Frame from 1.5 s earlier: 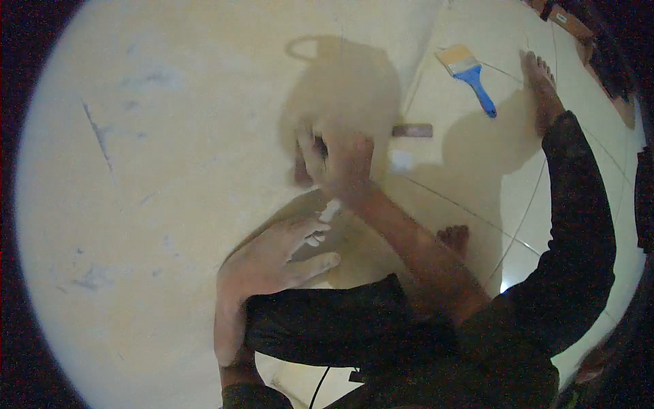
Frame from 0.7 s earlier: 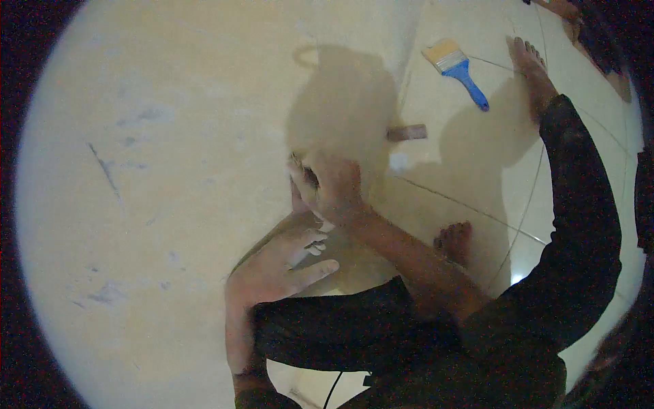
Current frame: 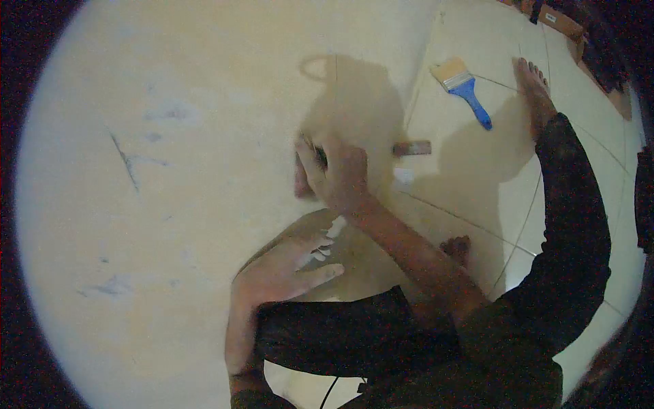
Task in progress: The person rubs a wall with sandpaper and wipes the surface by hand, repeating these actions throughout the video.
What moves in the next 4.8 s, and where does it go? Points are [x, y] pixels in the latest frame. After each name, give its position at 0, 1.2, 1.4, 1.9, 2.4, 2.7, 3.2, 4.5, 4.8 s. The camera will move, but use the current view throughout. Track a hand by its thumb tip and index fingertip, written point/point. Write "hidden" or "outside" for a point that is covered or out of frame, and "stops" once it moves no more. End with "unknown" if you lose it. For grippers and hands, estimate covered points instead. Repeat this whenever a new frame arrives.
folded brown sandpaper: [308, 166] [316, 127] [329, 136] [331, 146] [327, 181] [323, 106] [325, 152] [308, 185] [297, 130]
right hand: [300, 141]/[312, 143] [307, 118]/[317, 103] [311, 125]/[321, 113] [314, 126]/[323, 123] [317, 156]/[329, 158] [315, 89]/[330, 88] [319, 133]/[332, 129] [297, 152]/[315, 159] [292, 119]/[309, 126]

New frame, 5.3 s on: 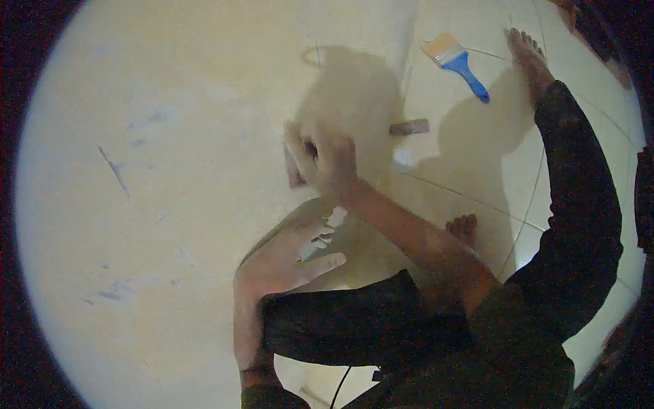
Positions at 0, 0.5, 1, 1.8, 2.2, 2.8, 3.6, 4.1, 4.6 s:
folded brown sandpaper: [298, 157] [311, 183] [303, 187] [326, 185] [368, 143] [396, 134] [397, 122] [404, 116] [389, 137]
left hand: [342, 262]/[331, 232] [345, 258]/[334, 228] [349, 266]/[337, 235] [344, 262]/[333, 241] [340, 270]/[328, 246] [329, 248]/[323, 193] [365, 191]/[356, 149] [329, 173]/[291, 113] [347, 259]/[338, 211]
right hand: [286, 140]/[300, 146] [296, 160]/[309, 159] [288, 171]/[302, 172] [317, 168]/[326, 164] [368, 124]/[377, 129] [401, 115]/[390, 133] [399, 98]/[389, 108] [411, 97]/[394, 98] [371, 134]/[370, 118]

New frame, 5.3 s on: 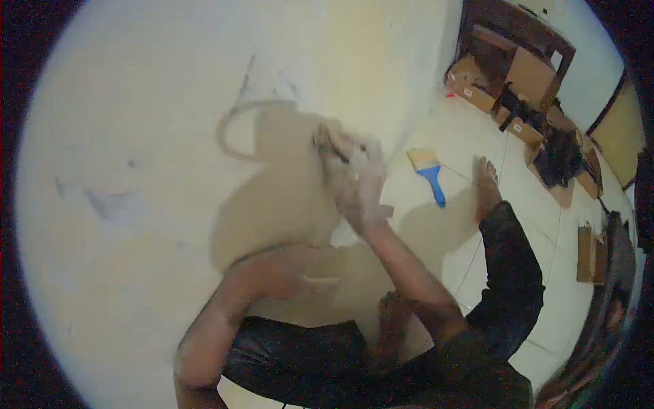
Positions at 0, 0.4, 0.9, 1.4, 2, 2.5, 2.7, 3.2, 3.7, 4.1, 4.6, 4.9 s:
folded brown sandpaper: [330, 146] [333, 180] [343, 182] [339, 187] [344, 155] [355, 152] [342, 175] [347, 155] [351, 139] [351, 191] [341, 193] [330, 212]
left hand: [327, 287]/[324, 254] [330, 282]/[325, 253] [328, 281]/[328, 251] [331, 280]/[328, 252] [333, 285]/[322, 252] [367, 287]/[347, 244] [354, 279]/[341, 243] [342, 283]/[333, 261] [344, 285]/[332, 265] [347, 281]/[335, 262] [351, 280]/[338, 262] [350, 270]/[336, 257]
right hand: [321, 147]/[327, 129] [330, 183]/[332, 167] [341, 181]/[346, 171] [331, 186]/[340, 169] [337, 165]/[345, 157] [349, 162]/[358, 152] [345, 168]/[351, 162] [341, 155]/[350, 155] [349, 147]/[355, 142] [347, 186]/[350, 181] [338, 194]/[342, 187] [326, 206]/[332, 202]

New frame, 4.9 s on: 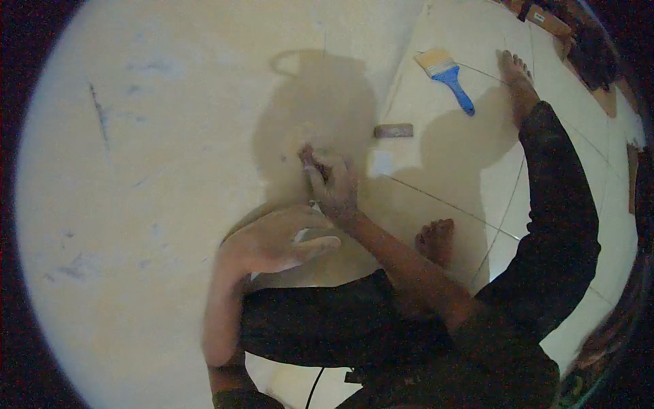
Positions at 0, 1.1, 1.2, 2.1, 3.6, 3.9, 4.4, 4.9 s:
folded brown sandpaper: [312, 166] [296, 157] [290, 106] [300, 102] [317, 120] [302, 122] [300, 114] [302, 120]
left hand: [334, 248]/[323, 226] [324, 254]/[317, 235] [324, 254]/[318, 235] [324, 253]/[320, 234] [318, 240]/[310, 226] [314, 253]/[304, 239] [321, 254]/[305, 242] [319, 260]/[309, 249]
right hand: [304, 160]/[312, 152] [290, 154]/[298, 143] [283, 122]/[294, 111] [296, 111]/[310, 103] [307, 125]/[321, 127] [291, 124]/[303, 110] [296, 129]/[310, 108] [296, 128]/[308, 117]

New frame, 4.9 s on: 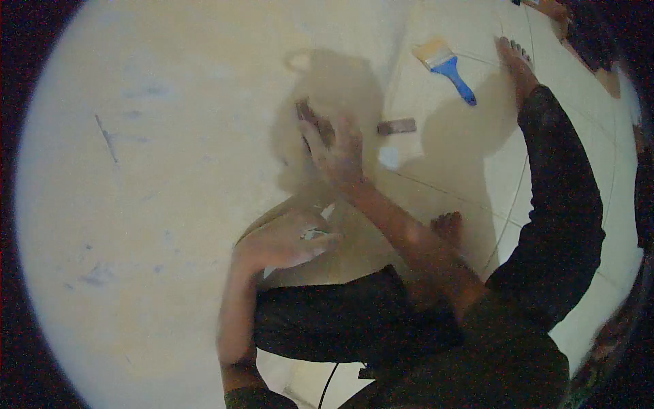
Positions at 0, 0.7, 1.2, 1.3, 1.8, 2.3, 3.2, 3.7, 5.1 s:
folded brown sandpaper: [313, 123] [312, 135] [291, 107] [298, 115] [320, 135] [337, 176] [337, 161] [330, 151] [324, 128]
left hand: [336, 243]/[327, 235] [332, 244]/[333, 228] [317, 255]/[331, 234] [318, 252]/[331, 233] [332, 245]/[337, 229] [349, 257]/[339, 239] [330, 258]/[345, 235] [338, 249]/[342, 231] [335, 241]/[336, 220]
right hand: [308, 130]/[318, 120] [303, 142]/[309, 125] [289, 122]/[300, 108] [293, 130]/[304, 114] [309, 137]/[318, 126] [326, 166]/[329, 163] [323, 160]/[326, 147] [326, 152]/[328, 141] [317, 135]/[330, 129]

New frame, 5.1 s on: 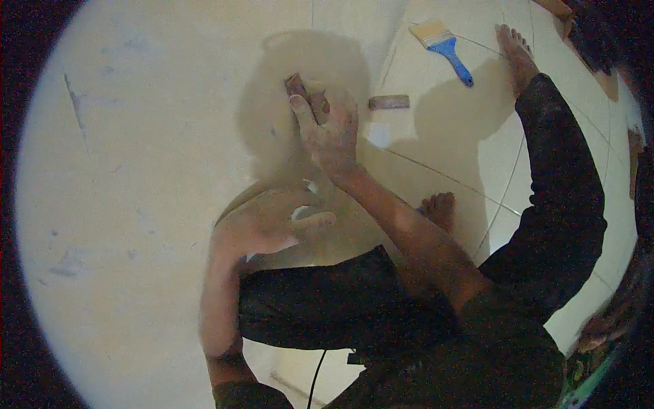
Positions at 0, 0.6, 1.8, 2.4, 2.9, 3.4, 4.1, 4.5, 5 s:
folded brown sandpaper: [305, 98] [301, 98] [274, 114] [266, 96] [285, 112] [255, 112] [276, 114] [270, 102] [282, 100]
left hand: [317, 226]/[318, 202] [315, 217]/[313, 209] [293, 221]/[284, 214] [294, 213]/[283, 205] [291, 203]/[281, 190] [280, 220]/[275, 208] [287, 210]/[281, 198] [291, 196]/[284, 186] [288, 194]/[283, 180]
right hand: [297, 106]/[312, 100] [290, 104]/[310, 101] [269, 116]/[281, 114] [263, 109]/[271, 101] [271, 109]/[274, 98] [261, 116]/[261, 100] [270, 117]/[287, 112] [268, 106]/[278, 98] [284, 104]/[283, 96]

